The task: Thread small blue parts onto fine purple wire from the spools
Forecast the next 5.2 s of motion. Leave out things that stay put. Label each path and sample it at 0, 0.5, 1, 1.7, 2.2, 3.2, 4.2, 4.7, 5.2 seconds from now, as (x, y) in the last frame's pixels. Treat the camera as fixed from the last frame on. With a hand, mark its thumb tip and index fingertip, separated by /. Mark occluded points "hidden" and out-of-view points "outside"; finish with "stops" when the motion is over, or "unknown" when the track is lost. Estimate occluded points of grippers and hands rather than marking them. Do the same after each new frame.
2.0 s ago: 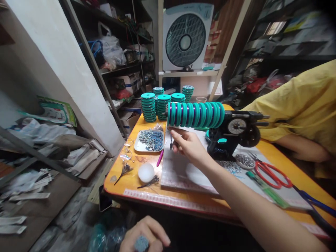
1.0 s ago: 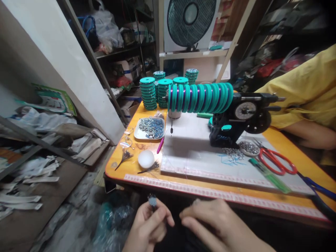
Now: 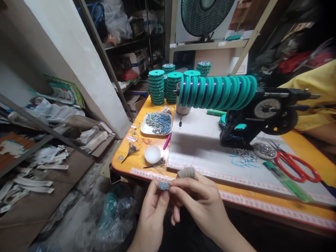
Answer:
bundle of small blue-grey parts: (163, 186) (160, 186) (154, 190) (162, 191) (163, 192) (154, 210) (158, 183) (151, 129) hidden
left hand: (168, 188)/(173, 186) (166, 185)/(168, 191) (158, 189)/(158, 204) (169, 190)/(166, 204) (166, 190)/(165, 204) (161, 201)/(154, 202) (162, 185)/(161, 177) (162, 130)/(163, 136) (199, 65)/(209, 60)
right hand: (173, 189)/(168, 189) (179, 187)/(175, 188) (183, 193)/(178, 191) (178, 195)/(174, 199) (178, 198)/(174, 200) (180, 201)/(180, 215) (171, 184)/(162, 181) (185, 178)/(178, 179) (184, 190)/(176, 190)

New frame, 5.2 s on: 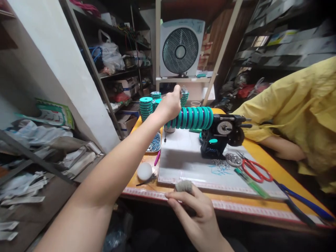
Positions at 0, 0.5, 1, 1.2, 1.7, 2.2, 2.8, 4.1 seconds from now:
bundle of small blue-grey parts: hidden hidden hidden (157, 166) (166, 189) (159, 198) (160, 201) (129, 147)
left hand: (177, 99)/(184, 97) (165, 95)/(166, 99) (161, 140)/(160, 143) (161, 166)/(161, 175) (170, 188)/(171, 195) (159, 195)/(162, 207) (159, 199)/(163, 207) (133, 150)/(142, 152)
right hand: (172, 198)/(165, 199) (175, 194)/(168, 193) (178, 191)/(172, 191) (178, 186)/(172, 187) (173, 189)/(167, 190) (177, 198)/(171, 196) (177, 200)/(170, 199) (174, 195)/(171, 199)

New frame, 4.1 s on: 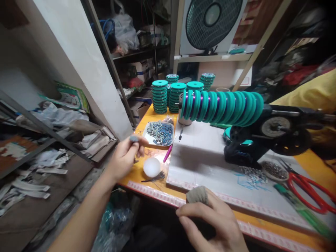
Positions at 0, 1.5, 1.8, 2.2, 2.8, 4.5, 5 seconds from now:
bundle of small blue-grey parts: (134, 139) (150, 154) (154, 187) (152, 197) (151, 203) (143, 209) (142, 206)
small shiny blue tube part: hidden hidden (163, 199) (179, 205) (180, 206) hidden hidden
left hand: (139, 143)/(149, 146) (160, 159)/(157, 162) (178, 196)/(177, 189) (182, 204)/(176, 206) (183, 207)/(175, 207) (164, 217)/(165, 224) unknown
right hand: (186, 210)/(181, 216) (186, 206)/(180, 210) (186, 207)/(182, 217) (187, 213)/(190, 227) (186, 211)/(190, 225) (193, 218)/(179, 219) (195, 129)/(181, 128)

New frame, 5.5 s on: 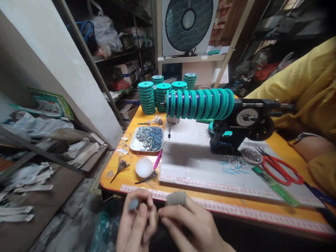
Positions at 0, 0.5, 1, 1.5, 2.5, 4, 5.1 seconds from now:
bundle of small blue-grey parts: (133, 204) (161, 197) (154, 202) (153, 206) (157, 204) (157, 208) (143, 209)
left hand: (148, 200)/(148, 201) (168, 200)/(170, 197) (161, 200)/(163, 204) (157, 205)/(157, 221) (162, 206)/(163, 218) (164, 207)/(161, 221) (149, 204)/(149, 224)
right hand: (168, 216)/(160, 218) (167, 197)/(162, 199) (174, 199)/(169, 201) (176, 209)/(169, 210) (174, 210)/(169, 216) (177, 207)/(171, 211) (176, 212)/(176, 224)

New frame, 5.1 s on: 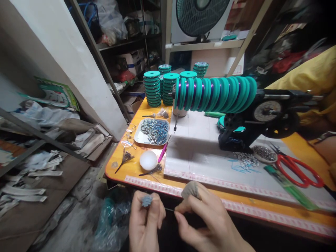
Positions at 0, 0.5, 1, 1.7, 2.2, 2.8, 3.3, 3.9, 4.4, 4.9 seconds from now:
bundle of small blue-grey parts: (146, 201) (163, 197) (171, 199) (158, 193) (164, 196) (113, 149) (159, 188) (141, 212) (129, 219) (119, 226)
left hand: (154, 197)/(153, 215) (172, 198)/(173, 207) (179, 199)/(178, 209) (168, 195)/(167, 203) (171, 199)/(174, 199) (126, 151)/(127, 152) (174, 192)/(178, 198) (169, 220)/(163, 246) unknown
right hand: (181, 207)/(180, 218) (184, 202)/(182, 210) (180, 197)/(175, 203) (181, 198)/(174, 197) (179, 202)/(175, 202) (185, 194)/(181, 197) (186, 192)/(179, 193) (186, 197)/(173, 202) (189, 119)/(184, 122) (153, 227)/(146, 227)

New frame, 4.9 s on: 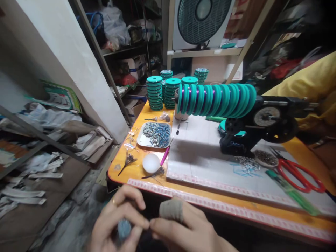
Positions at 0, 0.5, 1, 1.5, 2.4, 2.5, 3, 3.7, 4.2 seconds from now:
bundle of small blue-grey parts: (124, 228) hidden hidden hidden (157, 184) (157, 185) (159, 186) (153, 189) (154, 191)
small shiny blue tube part: hidden hidden hidden hidden (170, 187) (171, 189) (173, 192) (171, 194) (174, 199)
left hand: (138, 215)/(143, 228) (150, 141)/(149, 143) (145, 139)/(148, 141) (149, 143)/(148, 143) (170, 185)/(171, 186) (171, 187)/(173, 190) (175, 191)/(174, 189) (173, 195)/(171, 192) (174, 195)/(174, 198)
right hand: (159, 229)/(151, 229) (177, 209)/(170, 209) (182, 204)/(175, 205) (183, 201)/(175, 201) (182, 202)/(185, 216) (181, 202)/(186, 218) (184, 207)/(188, 221) (182, 199)/(176, 202) (186, 205)/(178, 195)

